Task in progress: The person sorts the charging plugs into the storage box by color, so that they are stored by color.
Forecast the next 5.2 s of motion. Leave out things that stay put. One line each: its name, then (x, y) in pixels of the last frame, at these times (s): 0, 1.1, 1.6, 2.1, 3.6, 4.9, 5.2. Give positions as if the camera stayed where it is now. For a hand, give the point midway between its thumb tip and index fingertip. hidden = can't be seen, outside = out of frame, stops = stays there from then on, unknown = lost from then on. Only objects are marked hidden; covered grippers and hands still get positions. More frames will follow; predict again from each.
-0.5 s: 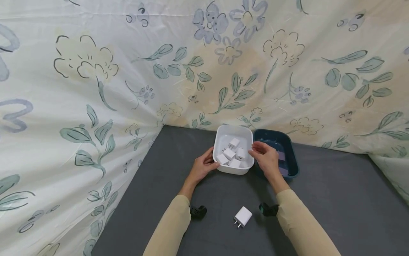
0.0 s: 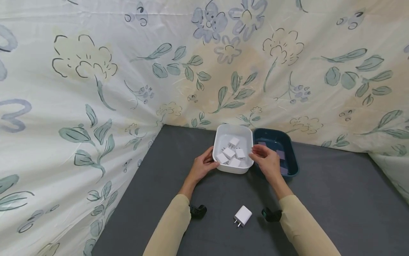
white charging plug: (243, 215) (243, 215) (243, 215) (243, 215) (241, 210) (244, 177) (242, 171)
right hand: (253, 150) (252, 168) (248, 186) (247, 198) (246, 207) (249, 174) (248, 169)

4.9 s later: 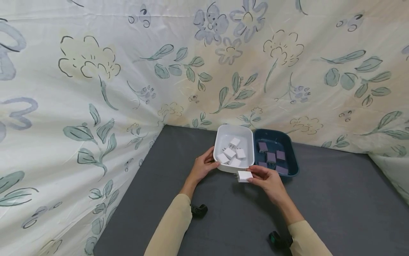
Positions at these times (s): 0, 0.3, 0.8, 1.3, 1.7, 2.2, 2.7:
white charging plug: (245, 176) (242, 171) (242, 161) (242, 154) (243, 149) (245, 146) (245, 162)
right hand: (250, 174) (248, 169) (247, 160) (247, 151) (248, 147) (251, 144) (255, 145)

